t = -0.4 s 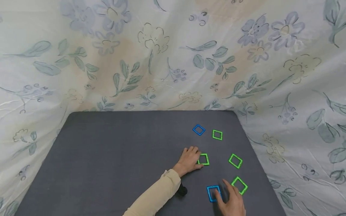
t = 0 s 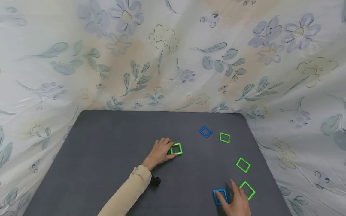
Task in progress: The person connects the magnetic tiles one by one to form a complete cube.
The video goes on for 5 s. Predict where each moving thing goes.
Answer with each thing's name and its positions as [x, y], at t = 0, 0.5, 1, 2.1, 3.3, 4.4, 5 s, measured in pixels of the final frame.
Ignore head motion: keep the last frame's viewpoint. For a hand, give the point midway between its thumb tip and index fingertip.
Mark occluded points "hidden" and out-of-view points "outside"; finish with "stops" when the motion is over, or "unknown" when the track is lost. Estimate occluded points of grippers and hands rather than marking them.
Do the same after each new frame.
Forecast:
green square magnetic tile: [176, 149] [160, 148] [160, 148] [160, 149] stops
blue square magnetic tile: [221, 197] [221, 197] [216, 194] [217, 179] [166, 133] [160, 145] [161, 144]
left hand: [177, 150] [160, 149] stops
right hand: [226, 188] [220, 190] [219, 194] [219, 177] [170, 134] [164, 146] [164, 145]

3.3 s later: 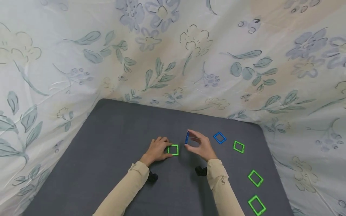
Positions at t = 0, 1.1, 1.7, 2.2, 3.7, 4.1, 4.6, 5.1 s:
blue square magnetic tile: [187, 139] [178, 149] [178, 149] [178, 149] [175, 147] stops
right hand: [187, 138] [179, 149] [179, 148] [179, 149] [217, 154] [247, 171] [262, 194] [254, 206]

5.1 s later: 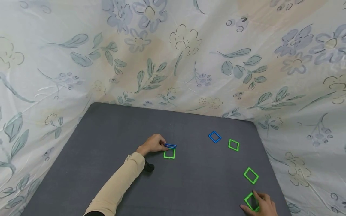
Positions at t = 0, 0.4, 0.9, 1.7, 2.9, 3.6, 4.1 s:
green square magnetic tile: [252, 202] [253, 203] [254, 204] [248, 181] [186, 147] [176, 150] [175, 150]
right hand: [251, 201] [251, 202] [254, 206] [247, 180] [187, 147] [177, 150] [175, 151]

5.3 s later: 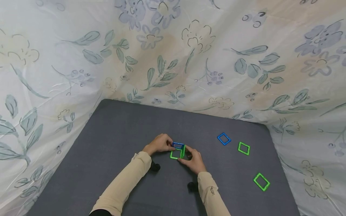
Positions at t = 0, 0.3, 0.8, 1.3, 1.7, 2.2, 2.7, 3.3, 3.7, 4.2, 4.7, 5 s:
blue square magnetic tile: [178, 146] [177, 146] [179, 146] [179, 145] [179, 145] [175, 148] [175, 150] [175, 153] stops
left hand: [174, 151] [175, 149] [187, 143] [188, 144] [189, 145] [185, 143] [182, 143] stops
right hand: [181, 152] [181, 152] [182, 151] [181, 151] [182, 151] [199, 154] [232, 154] [264, 160] [264, 171] [262, 176] [260, 178] [260, 179]

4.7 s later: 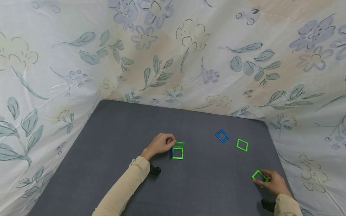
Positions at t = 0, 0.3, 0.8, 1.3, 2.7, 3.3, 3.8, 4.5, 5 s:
green square magnetic tile: [260, 178] [260, 178] [260, 176] [253, 166] [220, 155] [207, 152] [194, 152] [183, 152] [182, 152]
right hand: [258, 178] [259, 179] [260, 175] [253, 165] [221, 155] [208, 153] [195, 154] [184, 153] [182, 153]

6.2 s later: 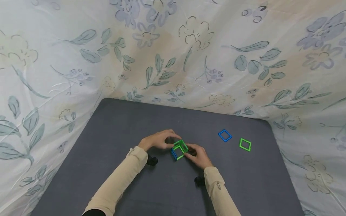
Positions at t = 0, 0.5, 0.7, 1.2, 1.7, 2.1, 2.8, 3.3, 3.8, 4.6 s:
green square magnetic tile: [245, 145] [245, 145] [245, 145] [245, 145] [245, 145] [245, 145] [245, 146] [246, 145] [237, 139] [206, 145]
right hand: [185, 150] [185, 151] [189, 151] [229, 144] [250, 144] [249, 143] [247, 148] [247, 146] [239, 139] [207, 146]

